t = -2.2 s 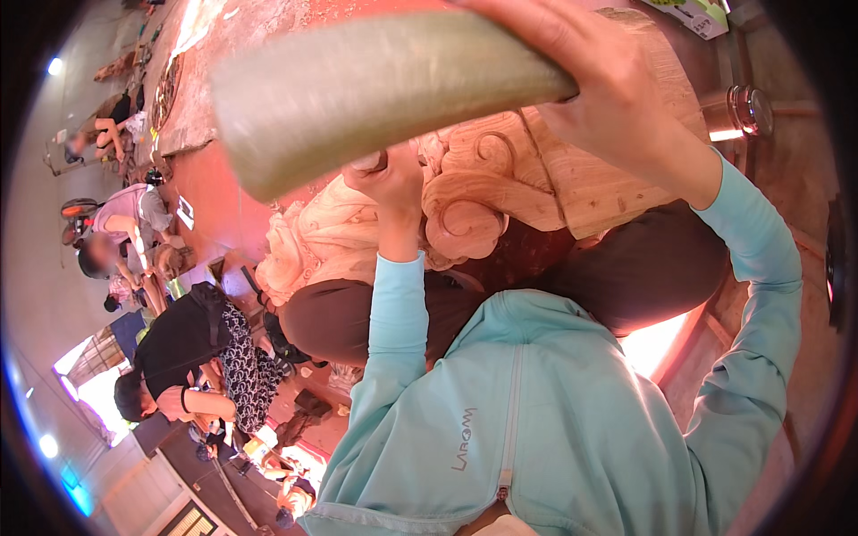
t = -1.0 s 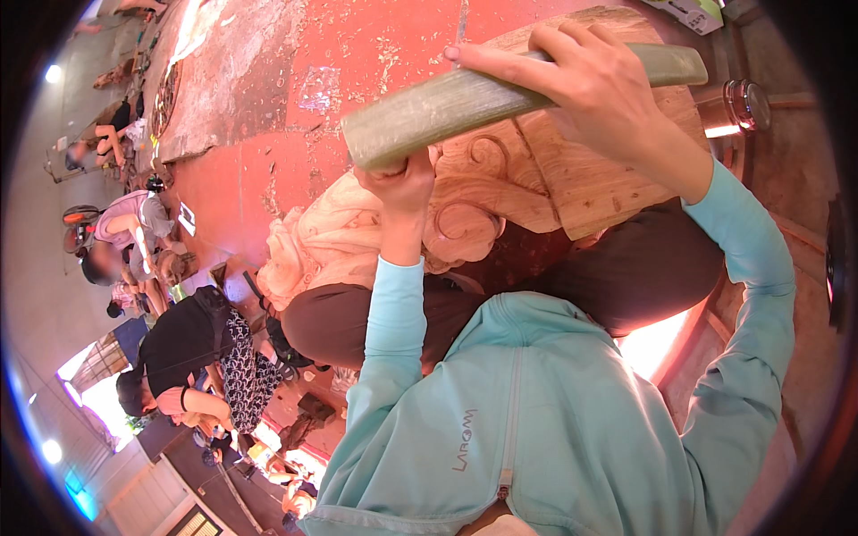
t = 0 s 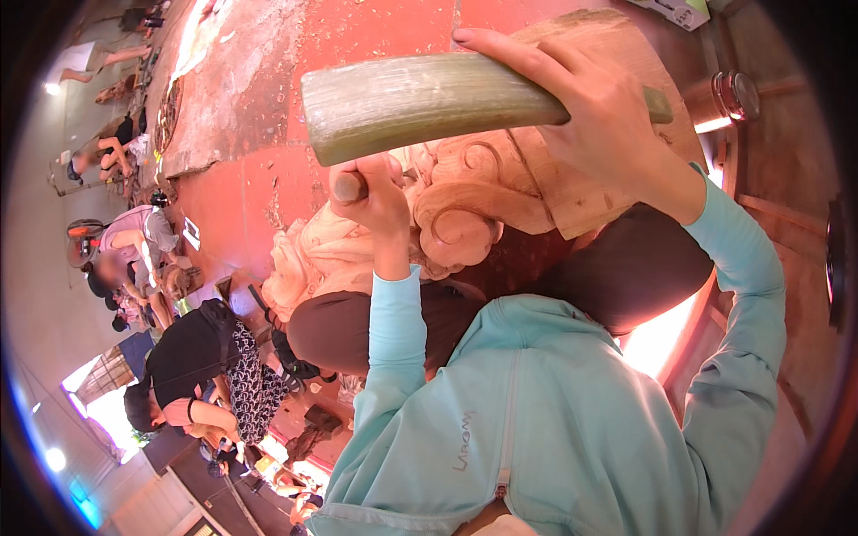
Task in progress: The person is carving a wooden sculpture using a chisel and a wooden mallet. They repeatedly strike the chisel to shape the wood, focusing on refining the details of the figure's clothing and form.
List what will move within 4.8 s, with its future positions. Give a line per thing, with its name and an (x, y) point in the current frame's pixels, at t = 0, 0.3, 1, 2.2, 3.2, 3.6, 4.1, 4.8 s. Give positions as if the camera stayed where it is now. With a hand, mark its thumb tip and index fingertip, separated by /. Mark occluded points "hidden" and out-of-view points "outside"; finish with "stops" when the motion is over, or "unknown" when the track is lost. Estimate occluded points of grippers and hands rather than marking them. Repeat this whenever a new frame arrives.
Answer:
long greenish wooden mallet: (507, 91) (502, 115) (514, 86) (472, 45) (510, 88) (502, 66) (508, 82) (512, 59)
wood-handled chisel: (354, 188) (348, 181) (336, 167) (350, 138) (346, 164) (341, 144) (383, 148) (355, 155)
left hand: (361, 143)/(371, 166) (367, 146)/(379, 157) (340, 131)/(354, 151) (358, 103)/(366, 126) (358, 125)/(369, 142) (350, 108)/(357, 132) (403, 111)/(403, 122) (364, 115)/(371, 145)
right hand: (526, 92)/(462, 40) (522, 105)/(446, 62) (528, 100)/(470, 40) (487, 61)/(406, 17) (524, 90)/(450, 48) (534, 80)/(452, 11) (517, 81)/(450, 42) (544, 73)/outside

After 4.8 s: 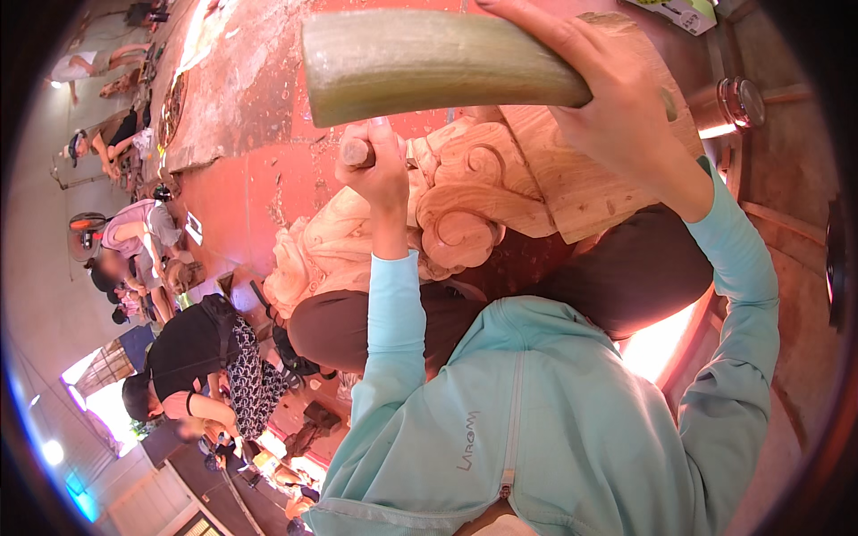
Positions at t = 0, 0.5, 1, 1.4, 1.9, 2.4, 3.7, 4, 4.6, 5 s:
long greenish wooden mallet: (523, 64) (520, 72) (530, 76) (525, 65) (491, 31) (498, 51) (473, 34) (467, 27) (468, 12) (484, 42)
wood-handled chisel: (362, 154) (382, 139) (344, 135) (352, 127) (368, 104) (343, 118) (350, 111) (352, 109) (359, 105) (380, 94)
left hand: (372, 114)/(378, 144) (396, 112)/(402, 129) (361, 98)/(368, 122) (368, 92)/(373, 121) (384, 76)/(383, 108) (355, 84)/(360, 109) (365, 82)/(372, 100) (370, 83)/(377, 105) (373, 78)/(378, 107) (391, 72)/(393, 95)
right hand: (554, 79)/outside (529, 82)/(459, 32) (549, 83)/(493, 27) (549, 88)/(489, 11) (514, 43)/outside (524, 66)/outside (506, 48)/outside (497, 45)/outside (496, 34)/outside (511, 59)/outside

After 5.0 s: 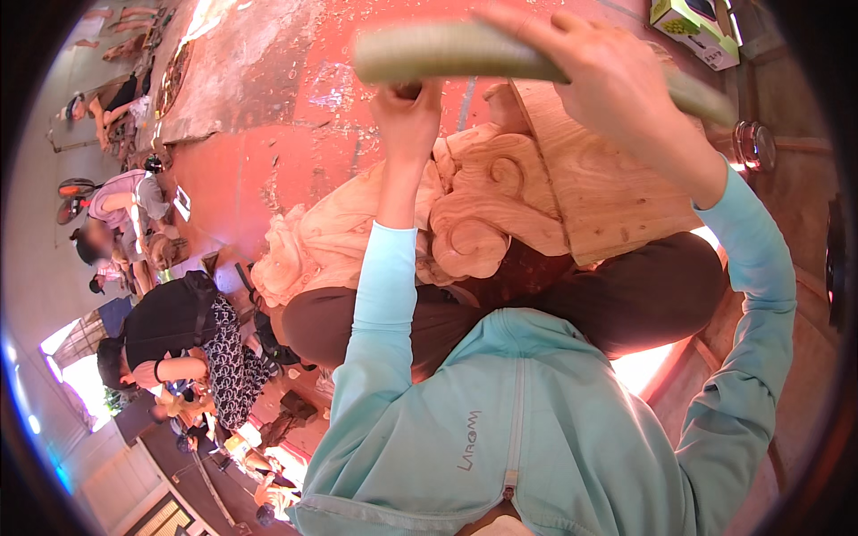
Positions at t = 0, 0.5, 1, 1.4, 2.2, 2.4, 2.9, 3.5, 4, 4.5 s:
long greenish wooden mallet: (536, 56) (534, 52) (532, 51) (533, 36) (614, 41) (547, 111) (559, 102) (565, 97) (583, 97) (564, 128)
wood-handled chisel: (406, 90) (370, 95) (393, 86) (397, 80) (387, 123) (407, 151) (388, 178) (445, 164) (440, 181) (454, 172)
left hand: (421, 68)/(420, 92) (390, 64)/(385, 102) (410, 61)/(408, 93) (420, 61)/(416, 91) (408, 92)/(407, 123) (429, 107)/(424, 134) (412, 137)/(418, 163) (463, 137)/(448, 156) (454, 146)/(450, 176) (473, 149)/(456, 165)
right hand: (560, 79)/(497, 3) (548, 73)/outside (554, 59)/outside (552, 55)/outside (597, 74)/outside (574, 97)/(510, 48) (571, 116)/(526, 50) (585, 123)/(532, 57) (604, 118)/(575, 43) (585, 133)/(529, 88)

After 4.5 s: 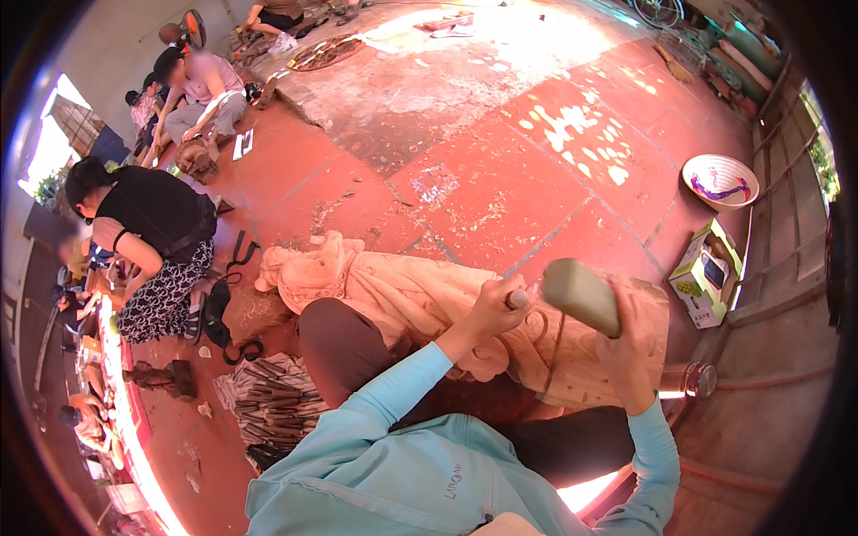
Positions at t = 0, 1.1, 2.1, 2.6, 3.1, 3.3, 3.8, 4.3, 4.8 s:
long greenish wooden mallet: (597, 307) (600, 343) (606, 335) (625, 339) (625, 356) (631, 355) stops
wood-handled chisel: (513, 300) (505, 330) (508, 328) (446, 334) (443, 334) (444, 334) (454, 319) stops
left hand: (533, 295)/(518, 297) (520, 344)/(507, 303) (523, 345)/(505, 297) (525, 343)/(506, 299) (523, 344)/(506, 302) (528, 341)/(510, 299) (531, 338)/(508, 299) (533, 340)/(504, 319) (530, 338)/(501, 320)
right hand: (602, 317)/(597, 277) (610, 353)/(604, 311) (616, 346)/(618, 303) (628, 354)/(642, 312) (622, 368)/(642, 330) (624, 367)/(647, 330) stops

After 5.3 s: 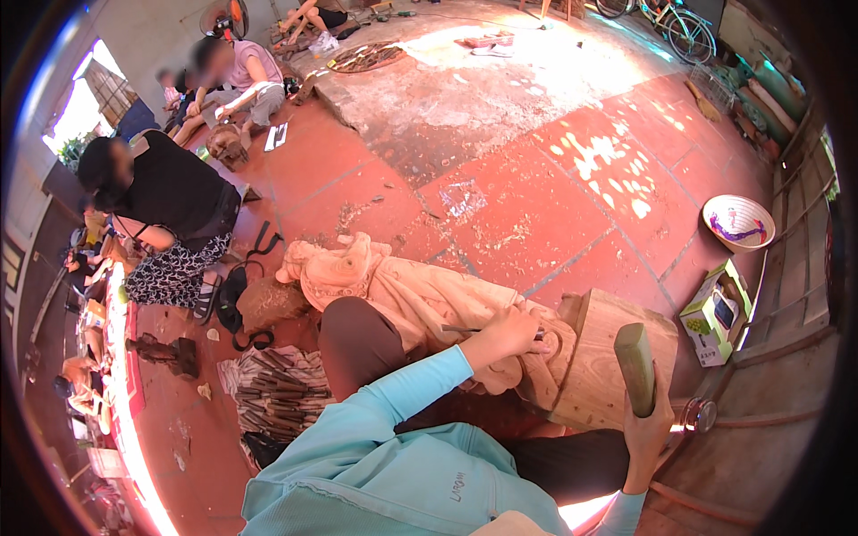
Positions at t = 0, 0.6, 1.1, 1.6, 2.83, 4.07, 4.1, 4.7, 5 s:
long greenish wooden mallet: (639, 382) (640, 383) (641, 383) (641, 383) (644, 383) (647, 386) (645, 387) (708, 403) (718, 387)
wood-handled chisel: (473, 331) (475, 332) (474, 334) (473, 336) (450, 377) (451, 371) (452, 368) (612, 328) (599, 319)
left hand: (547, 352)/(524, 317) (547, 352)/(524, 327) (544, 351)/(523, 327) (545, 355)/(524, 326) (519, 394)/(525, 348) (520, 389)/(517, 359) (523, 389)/(520, 359) (657, 341)/(636, 336) (641, 305)/(619, 317)
right hand: (633, 394)/(657, 363) (634, 395)/(658, 362) (633, 396)/(657, 362) (635, 396)/(657, 363) (636, 396)/(658, 362) (635, 395)/(661, 363) (635, 396)/(661, 363) (681, 401)/(704, 391) (687, 391)/(711, 384)

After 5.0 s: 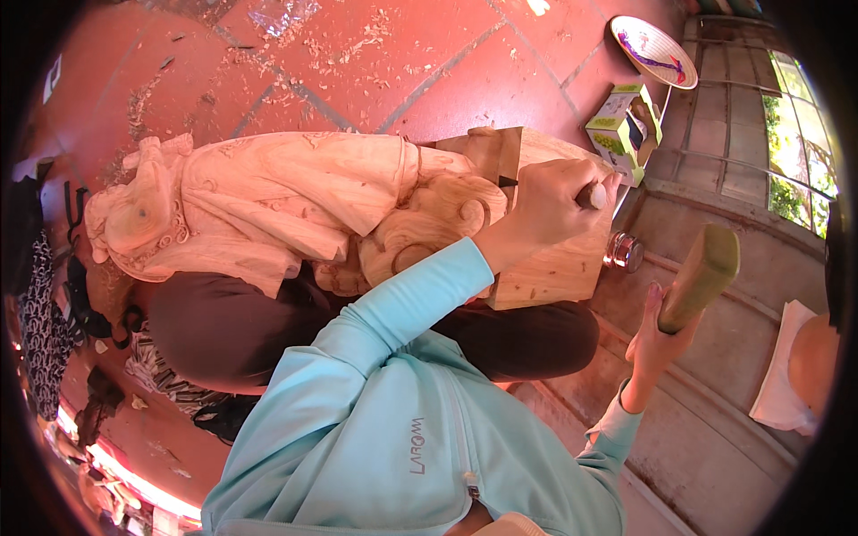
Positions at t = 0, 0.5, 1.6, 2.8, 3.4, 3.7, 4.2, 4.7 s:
long greenish wooden mallet: (686, 295) (643, 239) (633, 219) (633, 207) (646, 206) (646, 211) (645, 195) (704, 220)
wood-handled chisel: (552, 190) (546, 194) (542, 180) (544, 166) (551, 168) (587, 189) (549, 155) (558, 161)
left hand: (616, 183)/(585, 195) (592, 181)/(566, 197) (590, 170)/(573, 182) (597, 164)/(576, 172) (593, 165)/(582, 166) (600, 174)/(593, 173) (596, 148)/(577, 156) (606, 161)/(588, 164)
right hand: (654, 288)/(677, 283) (647, 245)/(671, 213) (641, 249)/(668, 203) (649, 237)/(670, 187) (657, 226)/(677, 181) (648, 238)/(667, 183) (654, 213)/(677, 173) (669, 209)/(695, 199)

